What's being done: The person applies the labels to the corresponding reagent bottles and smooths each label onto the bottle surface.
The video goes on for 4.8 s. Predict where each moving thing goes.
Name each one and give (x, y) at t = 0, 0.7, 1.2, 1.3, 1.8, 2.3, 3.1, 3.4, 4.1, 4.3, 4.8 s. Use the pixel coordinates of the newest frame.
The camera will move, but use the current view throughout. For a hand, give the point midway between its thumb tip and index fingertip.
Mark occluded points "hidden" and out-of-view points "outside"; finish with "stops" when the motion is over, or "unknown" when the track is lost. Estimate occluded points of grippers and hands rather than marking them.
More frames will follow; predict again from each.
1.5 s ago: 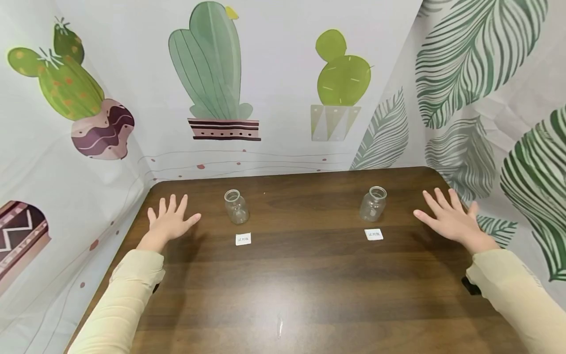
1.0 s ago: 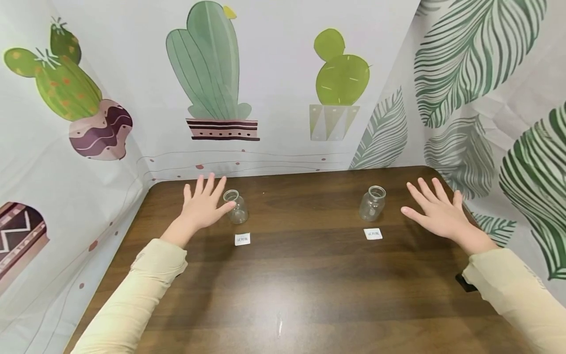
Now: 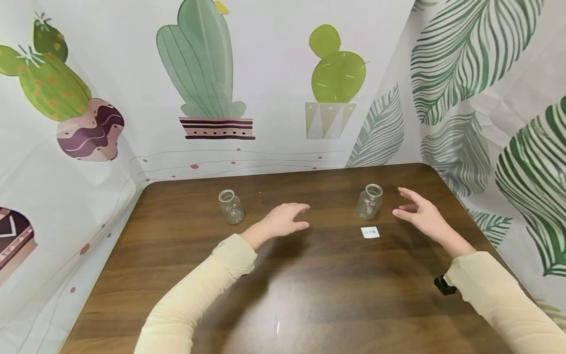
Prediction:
left hand: (310, 216) (348, 223) (360, 227) (362, 228) (365, 231) stops
right hand: (399, 199) (387, 219) (379, 227) (379, 228) (377, 230) stops

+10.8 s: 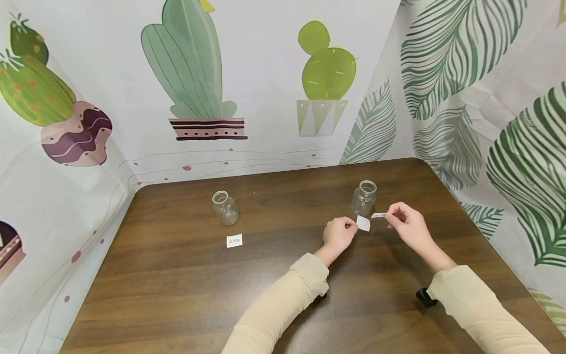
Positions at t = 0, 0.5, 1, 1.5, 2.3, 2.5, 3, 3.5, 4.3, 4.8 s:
white printed label: (378, 215) (382, 216) (383, 217) (374, 223) (367, 215) (368, 217) (366, 214) (367, 210) stops
blank white label backing paper: (363, 223) (363, 231) stops
left hand: (358, 226) (357, 233) (359, 227) (373, 220) (363, 211) (363, 214) (360, 214) (361, 211) stops
right hand: (390, 216) (393, 217) (393, 218) (384, 222) (373, 219) (374, 220) (374, 213) (376, 210) stops

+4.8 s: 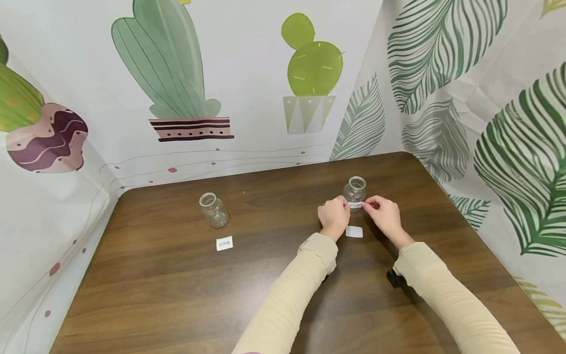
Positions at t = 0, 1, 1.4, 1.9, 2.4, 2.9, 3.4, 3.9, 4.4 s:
right hand: (366, 204) (362, 196) (358, 194) (363, 193) stops

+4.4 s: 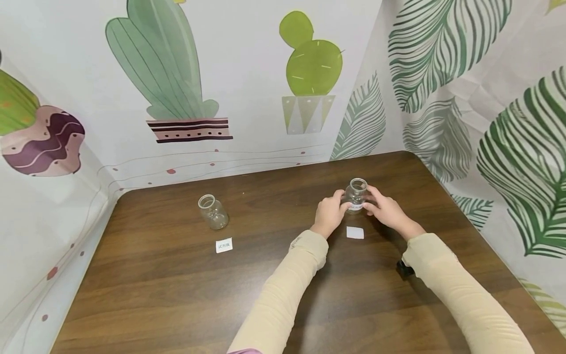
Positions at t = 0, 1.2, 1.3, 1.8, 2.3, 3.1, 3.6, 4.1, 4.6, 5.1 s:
left hand: (349, 198) (349, 203) (349, 202) (348, 203) (349, 200) (301, 189) (252, 216) (220, 239) (217, 245) (216, 247)
right hand: (364, 196) (364, 198) (364, 199) (366, 196) (368, 190) (329, 183) (276, 210) (243, 230) (228, 241) (226, 243)

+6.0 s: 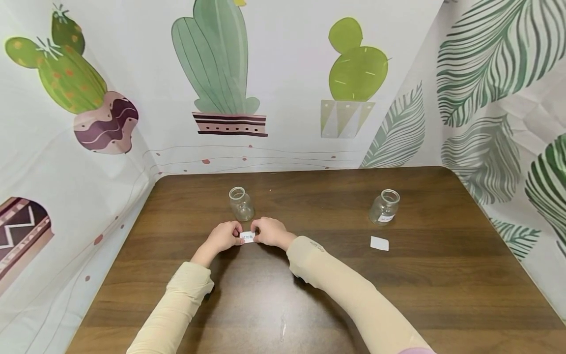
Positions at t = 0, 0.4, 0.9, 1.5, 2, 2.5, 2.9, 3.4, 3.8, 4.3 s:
white printed label: (247, 237) (247, 237) (250, 233) (249, 226) (252, 230) stops
left hand: (243, 239) (243, 238) (245, 233) (243, 228) (247, 230) (251, 231) (252, 231) (252, 233) (247, 230) (239, 228)
right hand: (255, 238) (254, 237) (258, 234) (257, 223) (254, 227) (258, 230) (257, 232) (257, 234) (257, 236) (262, 233)

